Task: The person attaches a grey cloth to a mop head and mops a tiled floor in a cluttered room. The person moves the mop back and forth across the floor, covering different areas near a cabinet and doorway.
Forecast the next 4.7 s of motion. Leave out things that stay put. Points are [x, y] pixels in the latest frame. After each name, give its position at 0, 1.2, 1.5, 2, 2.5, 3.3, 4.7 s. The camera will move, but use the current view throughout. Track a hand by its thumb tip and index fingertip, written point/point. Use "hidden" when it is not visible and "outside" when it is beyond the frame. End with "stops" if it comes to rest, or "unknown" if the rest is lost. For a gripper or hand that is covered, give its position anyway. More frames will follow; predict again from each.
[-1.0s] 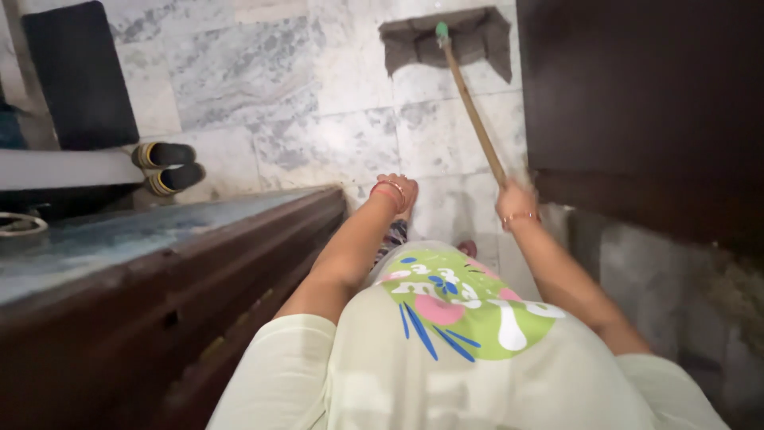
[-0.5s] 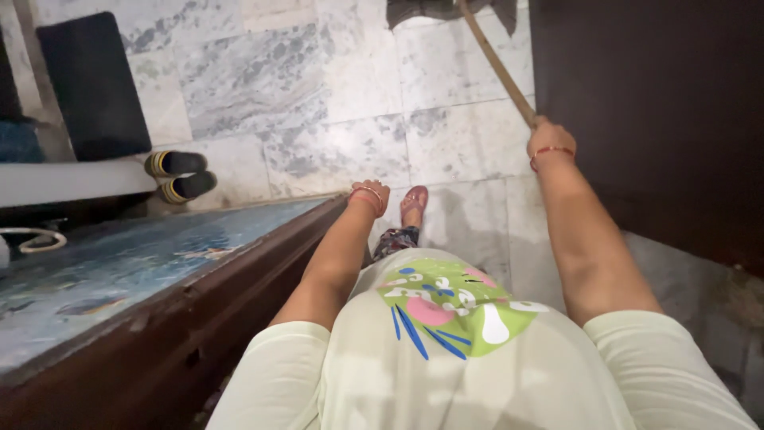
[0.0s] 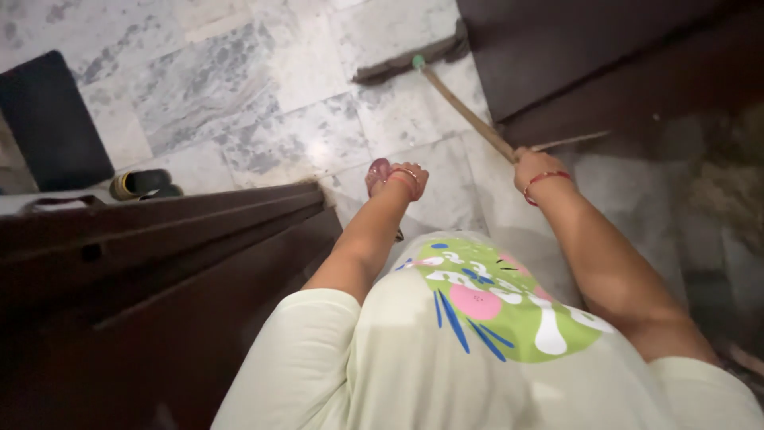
wooden-handled mop with grey cloth: [451, 98] [469, 147] [420, 103] [369, 41] [249, 44] [230, 157] [172, 189]
left hand: [411, 189]/[415, 183] [386, 164]/[389, 157] [354, 146]/[358, 138] [313, 152]/[314, 144] [333, 191]/[331, 184] [318, 203]/[315, 205] [329, 142]/[327, 135]
right hand: [520, 164]/[516, 159] [589, 202]/[568, 179] [535, 154]/[526, 124] [496, 19]/outside outside [89, 214]/[84, 221] [409, 35]/[396, 11]

